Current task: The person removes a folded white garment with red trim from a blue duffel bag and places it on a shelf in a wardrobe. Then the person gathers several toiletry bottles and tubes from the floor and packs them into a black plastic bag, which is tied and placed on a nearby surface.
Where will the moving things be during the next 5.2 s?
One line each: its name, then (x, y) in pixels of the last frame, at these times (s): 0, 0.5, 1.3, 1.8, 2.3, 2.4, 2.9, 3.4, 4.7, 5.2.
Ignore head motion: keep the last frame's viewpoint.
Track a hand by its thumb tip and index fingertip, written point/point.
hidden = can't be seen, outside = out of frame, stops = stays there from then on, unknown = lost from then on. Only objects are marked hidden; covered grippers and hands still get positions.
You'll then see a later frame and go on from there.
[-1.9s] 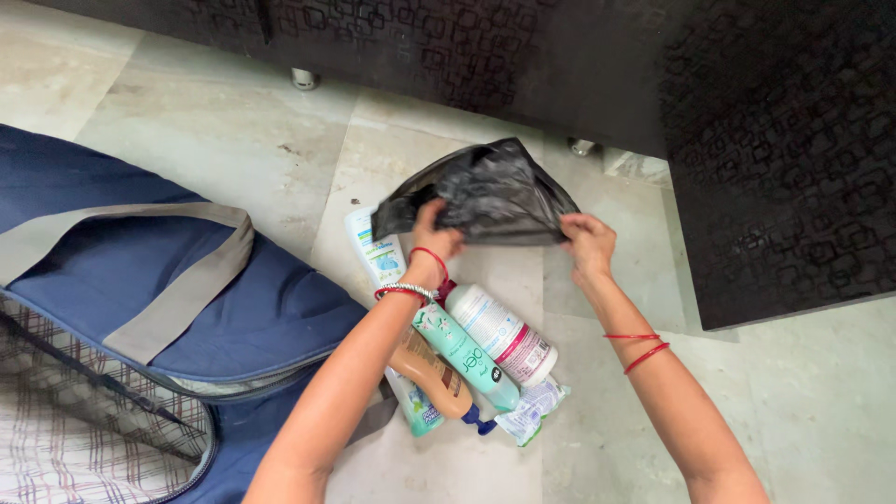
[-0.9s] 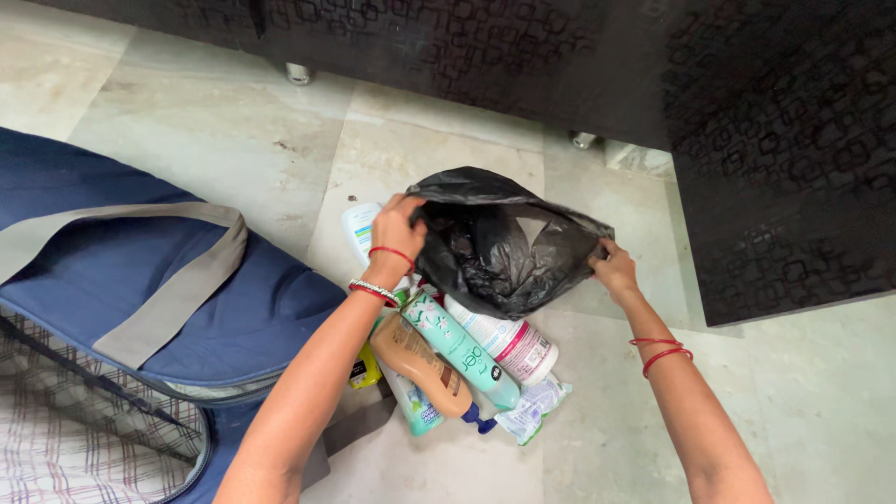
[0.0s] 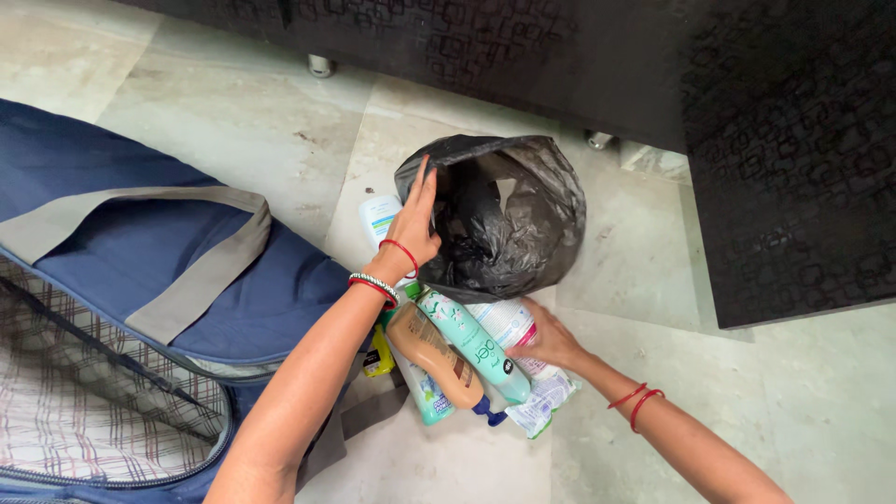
black plastic bag: (496, 218) (491, 207) (497, 215) (513, 197) (533, 214) (533, 218) (503, 223) (505, 213) (472, 209) (477, 204)
white bottle with pink pump: (510, 329) (589, 297) (543, 274) (490, 252) (494, 231) (487, 238) (472, 239) (469, 231) stops
mint green spray can: (475, 346) (475, 346) (475, 346) (475, 346) (475, 346) (475, 346) (475, 346) (475, 346) (534, 253) (452, 265)
left hand: (432, 235)/(432, 163) (428, 241)/(440, 174) (423, 234)/(434, 165) (450, 274)/(486, 206) (443, 280)/(473, 210) (443, 280)/(473, 210) (414, 263)/(431, 190) (419, 277)/(440, 200) (435, 272)/(451, 193) (426, 288)/(452, 211)
right hand: (511, 348)/(527, 295) (587, 317)/(616, 267) (551, 301)/(554, 245) (493, 211)/(479, 222) (495, 226)/(524, 229) (481, 233)/(522, 230) (459, 257)/(498, 229) (618, 228)/(613, 230) (567, 271)/(569, 253) (463, 247)/(455, 255)

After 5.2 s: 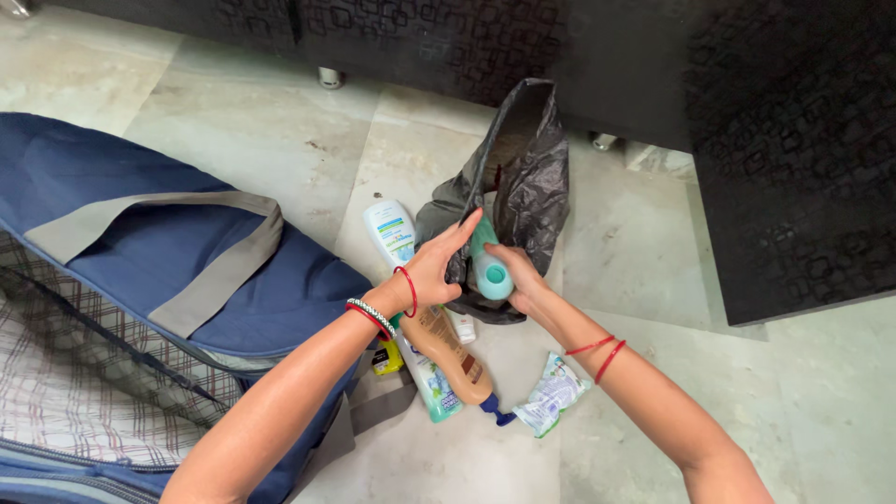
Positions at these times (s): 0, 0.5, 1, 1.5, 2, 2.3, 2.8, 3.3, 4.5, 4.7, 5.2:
black plastic bag: (504, 199) (503, 193) (483, 193) (496, 198) (491, 196) (497, 198) stops
mint green spray can: (487, 258) (473, 231) (464, 250) (457, 227) stops
green and white packet: (552, 395) (552, 395) (552, 395) (552, 395) (551, 401) (555, 412) (549, 379) (529, 274) (473, 254) (467, 248) (467, 248)
left hand: (455, 285)/(480, 206) (449, 282)/(470, 205) (449, 284)/(468, 207) (463, 280)/(472, 203) (468, 280)/(477, 201) (465, 284)/(475, 206) (463, 285)/(472, 208) (460, 288)/(467, 207) stops
right hand: (489, 244)/(480, 251) (477, 251)/(505, 239) (474, 267)/(494, 238) (575, 227)/(572, 223) (579, 388)/(554, 360) (576, 394)/(559, 377) (563, 372)/(555, 361) (542, 256)/(526, 238) (507, 247)/(511, 239) (522, 265)/(525, 249) (535, 260)/(537, 244)

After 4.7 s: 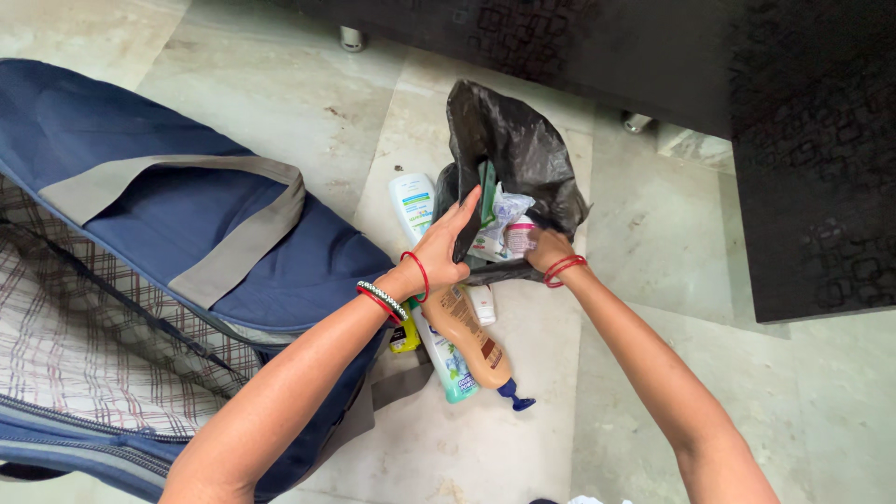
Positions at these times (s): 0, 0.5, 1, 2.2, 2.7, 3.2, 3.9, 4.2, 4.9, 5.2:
black plastic bag: (512, 185) (513, 179) (508, 178) (495, 172) (510, 170) (499, 172) (502, 175) (506, 178) stops
tan lotion bottle with blue pump: (468, 337) (468, 337) (466, 334) (519, 290) (503, 205) (490, 193) (474, 206) (473, 210) (467, 203) (467, 203)
left hand: (464, 264)/(479, 182) (464, 264)/(478, 183) (464, 263)/(476, 182) (448, 245)/(449, 163) (458, 272)/(470, 188) (459, 272)/(476, 191) (459, 266)/(463, 181) (457, 268)/(464, 185) (456, 255)/(450, 172) (454, 254)/(449, 173)
right hand: (527, 250)/(531, 235) (543, 244)/(545, 228) (481, 348)/(484, 321) (539, 332)/(534, 273) (526, 188)/(494, 207) (498, 178)/(484, 183) (465, 231)/(474, 207) (461, 253)/(483, 228) (535, 233)/(538, 226) (584, 225)/(585, 233)

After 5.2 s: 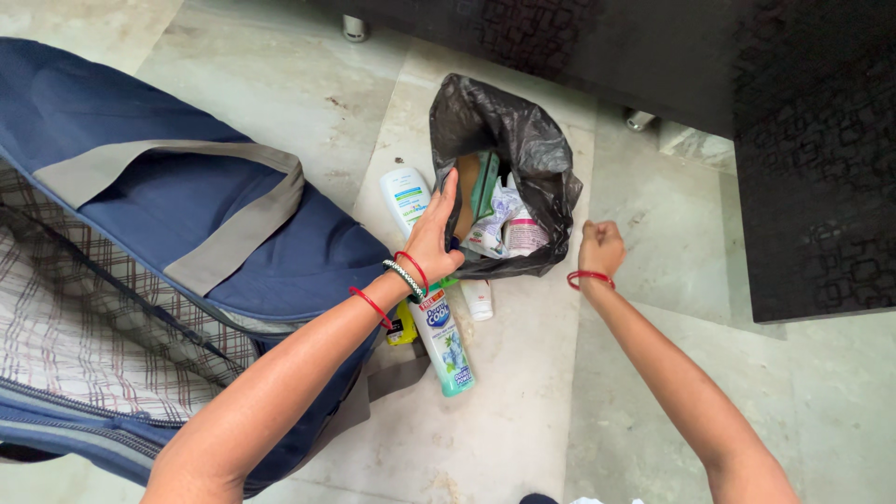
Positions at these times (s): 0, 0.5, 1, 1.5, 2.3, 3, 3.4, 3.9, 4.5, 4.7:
white and red tube: (477, 298) (477, 298) (477, 294) (504, 292) (609, 280) (532, 215) (513, 206) (497, 210) stops
right hand: (587, 225)/(588, 233) (515, 300)/(518, 307) (471, 311)/(496, 300) (519, 313)/(528, 295) (658, 288)/(634, 263) (549, 215)/(534, 228) (517, 214)/(508, 237) (488, 226)/(488, 240) (495, 228)/(506, 233) (495, 220)/(497, 225)

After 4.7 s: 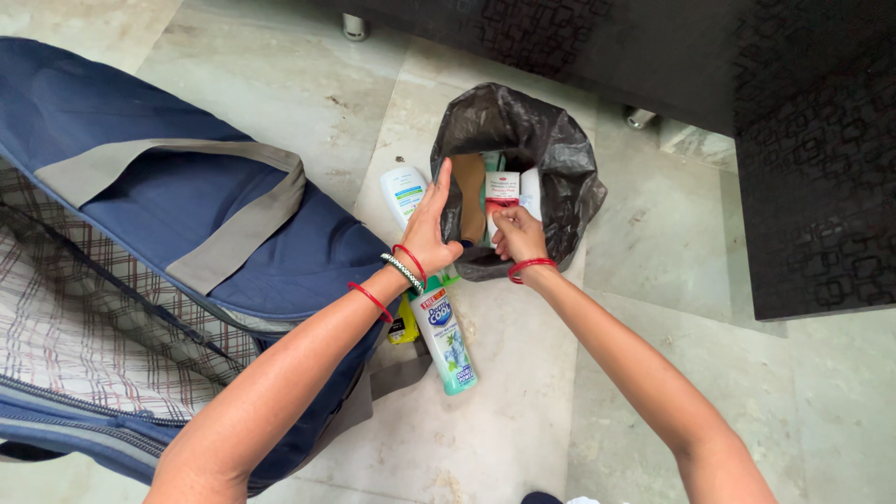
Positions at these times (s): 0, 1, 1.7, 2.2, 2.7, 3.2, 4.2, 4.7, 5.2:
white and green Dermi Cool bottle: (445, 336) (443, 329) (451, 328) (457, 331) (498, 295) (514, 219) (490, 195) stops
right hand: (494, 214)/(497, 219) (441, 371)/(471, 313) (458, 371)/(476, 326) (470, 373)/(479, 325) (489, 338)/(507, 286) (527, 223)/(514, 229) (482, 216)/(512, 194) (470, 231)/(501, 194) (489, 227)/(516, 204)

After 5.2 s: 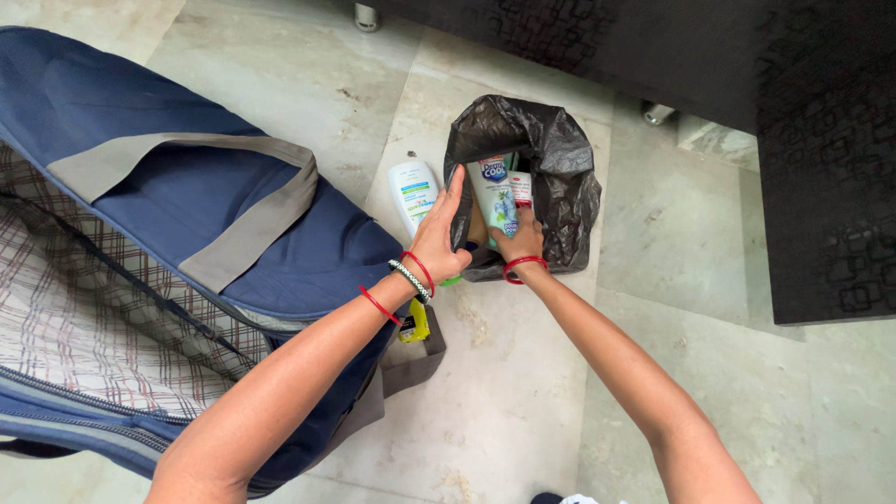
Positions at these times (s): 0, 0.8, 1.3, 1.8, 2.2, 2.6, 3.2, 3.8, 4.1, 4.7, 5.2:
small yellow tube: (413, 321) (413, 321) (413, 321) (416, 323) (421, 318) (426, 317) (437, 307) (443, 304) (454, 316) (515, 209) (544, 217)
right hand: (492, 231)/(520, 209) (493, 236)/(522, 215) (474, 271)/(482, 275) (440, 359)/(409, 351) (446, 349)/(419, 345) (445, 346)/(429, 337) (464, 336)/(441, 322) (459, 332)/(447, 324) (476, 338)/(464, 332) (515, 236)/(514, 222) (541, 232)/(539, 216)

